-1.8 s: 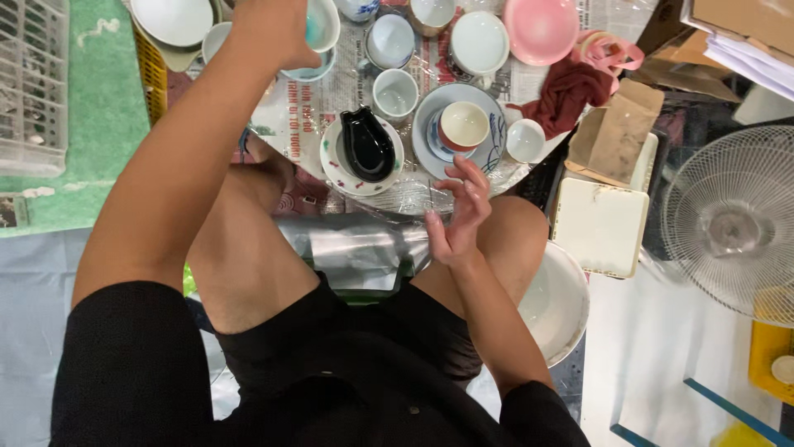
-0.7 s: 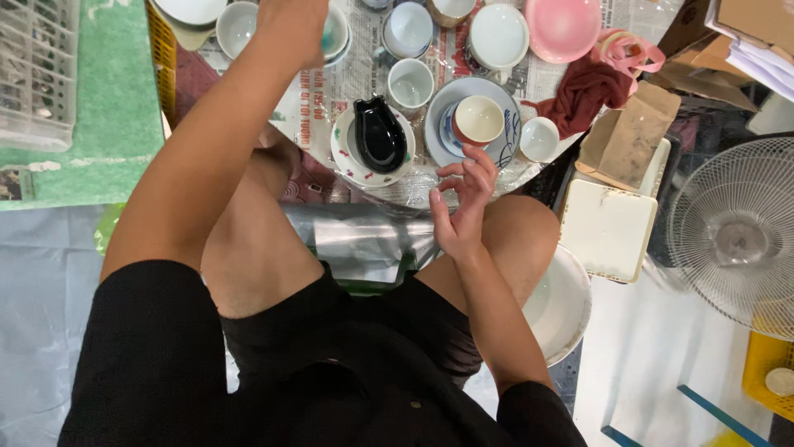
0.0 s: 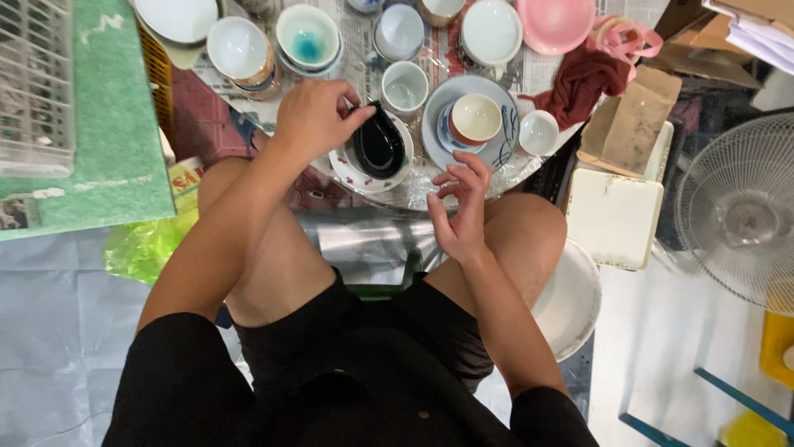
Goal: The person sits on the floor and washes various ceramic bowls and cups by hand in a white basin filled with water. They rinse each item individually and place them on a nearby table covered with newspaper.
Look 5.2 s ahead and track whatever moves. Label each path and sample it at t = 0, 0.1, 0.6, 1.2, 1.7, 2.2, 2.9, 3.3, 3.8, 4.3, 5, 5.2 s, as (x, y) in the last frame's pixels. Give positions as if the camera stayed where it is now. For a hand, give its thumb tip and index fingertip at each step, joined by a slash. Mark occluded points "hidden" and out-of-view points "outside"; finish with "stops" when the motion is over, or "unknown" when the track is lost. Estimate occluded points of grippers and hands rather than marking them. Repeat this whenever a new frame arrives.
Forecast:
glossy black ceramic dish: (378, 140) (377, 141) (392, 145) (564, 286) (543, 293) (490, 264) (501, 258) (491, 259) (514, 252) (525, 266) (500, 259) (510, 256)
left hand: (366, 112)/(352, 110) (367, 110)/(354, 109) (388, 118)/(374, 118) (544, 277)/(555, 253) (507, 291)/(509, 275) (501, 341)/(510, 339) (515, 350)/(523, 348) (518, 352)/(527, 348) (517, 350)/(527, 348) (513, 345)/(523, 344) stops
right hand: (432, 196)/(452, 169) (430, 197)/(448, 169) (426, 196)/(446, 163) (592, 303)/(585, 281) (565, 307)/(567, 303) (509, 279)/(517, 273) (525, 269)/(518, 274) (514, 271)/(511, 274) (546, 271)/(536, 263) (558, 280)/(545, 273) (528, 269)/(525, 266) (538, 271)/(530, 268)

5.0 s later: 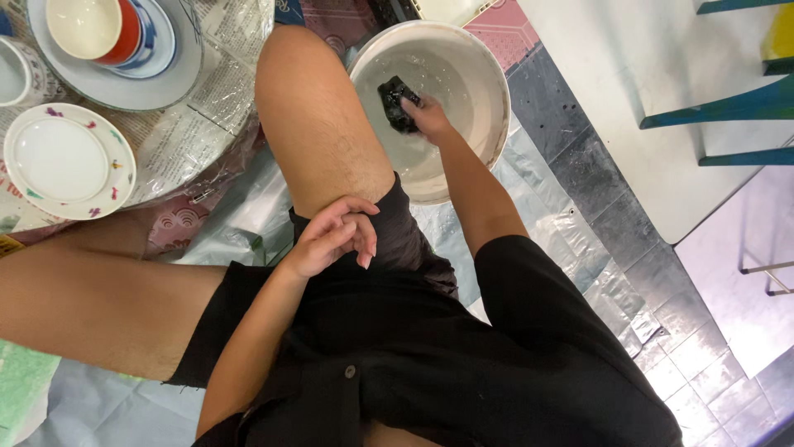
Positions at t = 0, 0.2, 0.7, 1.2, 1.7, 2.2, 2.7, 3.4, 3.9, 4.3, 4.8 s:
glossy black ceramic dish: (399, 104) (402, 95) (432, 79) (408, 94) (407, 84) (435, 107) (431, 104) (418, 112) (437, 87) (443, 95) (448, 92)
left hand: (349, 225)/(373, 212) (351, 223)/(375, 210) (348, 223)/(370, 208) (345, 218)/(368, 203) (353, 218)/(375, 202) (429, 94)/(417, 60) (410, 88)/(416, 59) (409, 99)/(415, 60) (425, 90)/(403, 59) (428, 75)/(423, 70) (425, 81)/(431, 59)
right hand: (403, 99)/(404, 97) (407, 94)/(402, 97) (441, 93)/(440, 66) (417, 92)/(420, 75) (420, 79)/(416, 74) (444, 95)/(437, 91) (440, 101)/(443, 84) (412, 99)/(414, 95) (447, 84)/(439, 82) (457, 92)/(447, 79) (460, 100)/(459, 71)

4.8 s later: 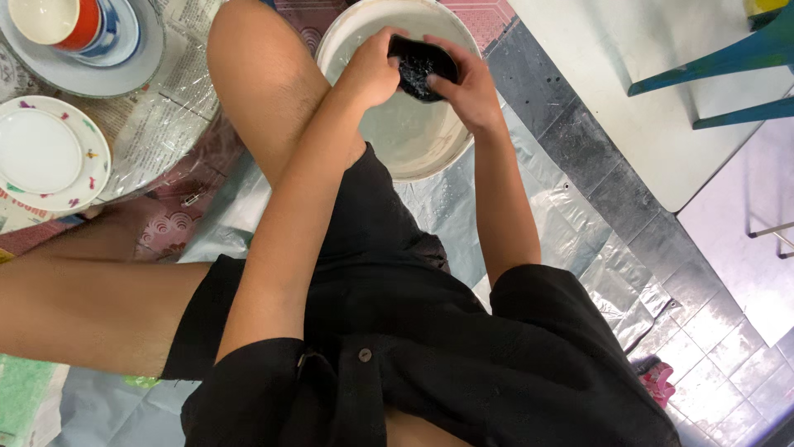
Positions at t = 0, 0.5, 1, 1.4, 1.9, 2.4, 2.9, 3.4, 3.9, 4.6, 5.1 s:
glossy black ceramic dish: (421, 67) (410, 50) (403, 90) (415, 64) (423, 72) (436, 49) (399, 95) (401, 75) (416, 75) (402, 96) (403, 79)
left hand: (396, 57)/(401, 35) (383, 74)/(383, 34) (385, 75)/(381, 42) (401, 53)/(386, 37) (409, 56)/(400, 53) (385, 65)/(391, 15) (385, 64)/(387, 26) (382, 70)/(362, 42) (391, 84)/(385, 46) (386, 90)/(383, 57) (387, 76)/(361, 56)
right hand: (432, 74)/(429, 44) (426, 64)/(417, 33) (394, 83)/(390, 82) (422, 55)/(416, 52) (431, 64)/(424, 61) (460, 69)/(447, 37) (398, 83)/(395, 76) (420, 70)/(416, 60) (426, 81)/(429, 51) (405, 91)/(403, 81) (417, 74)/(411, 70)

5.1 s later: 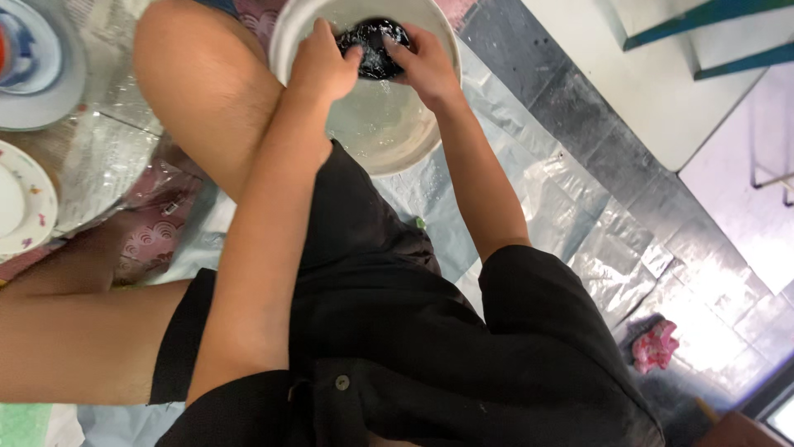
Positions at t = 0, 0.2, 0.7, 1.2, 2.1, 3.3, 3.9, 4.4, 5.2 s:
glossy black ceramic dish: (375, 48) (374, 48) (396, 61) (399, 61) (404, 63) outside outside outside outside
left hand: (356, 46)/(327, 24) (354, 43)/(342, 26) (370, 44)/(363, 48) (359, 69)/(351, 46) (374, 68)/(366, 5) outside outside outside outside
right hand: (389, 42)/(383, 38) (389, 32)/(390, 29) (415, 45)/(413, 45) unknown

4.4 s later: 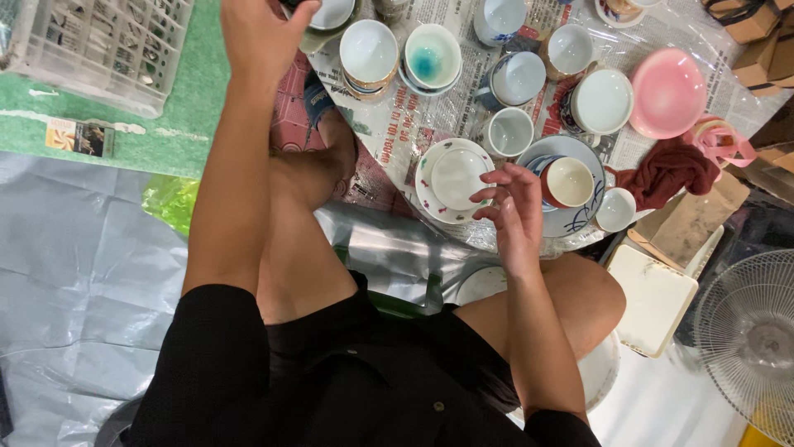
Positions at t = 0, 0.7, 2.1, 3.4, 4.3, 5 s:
glossy black ceramic dish: (293, 6) (315, 19) outside outside hidden hidden
small blue-patterned white cup: (499, 19) (499, 19) (499, 19) hidden (639, 393) (539, 321)
left hand: (317, 10)/(284, 1) (335, 20)/outside (309, 22)/outside unknown
right hand: (505, 199)/(507, 168) (488, 200)/(499, 167) (482, 200)/(489, 169) (485, 203)/(487, 176) (621, 380)/(663, 393) (520, 315)/(546, 316)

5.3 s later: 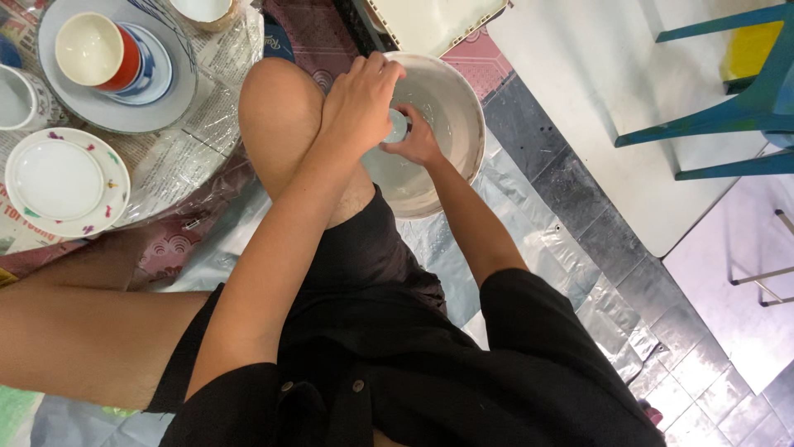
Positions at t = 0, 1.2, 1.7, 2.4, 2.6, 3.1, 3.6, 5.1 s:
small blue-patterned white cup: (395, 125) (423, 128) (418, 135) (406, 132) (415, 135) (418, 129) (420, 111) (418, 140)
left hand: (382, 108)/(397, 76) (411, 157)/(426, 101) (402, 159)/(421, 107) (398, 120)/(405, 105) (398, 140)/(417, 107) (404, 153)/(428, 105) (400, 125)/(413, 95) (413, 167)/(424, 111)
right hand: (381, 145)/(394, 107) (408, 152)/(411, 129) (414, 162)/(404, 135) (430, 135)/(390, 120) (439, 135)/(397, 114) (438, 118)/(415, 113) (402, 108)/(426, 97) (432, 162)/(422, 137)

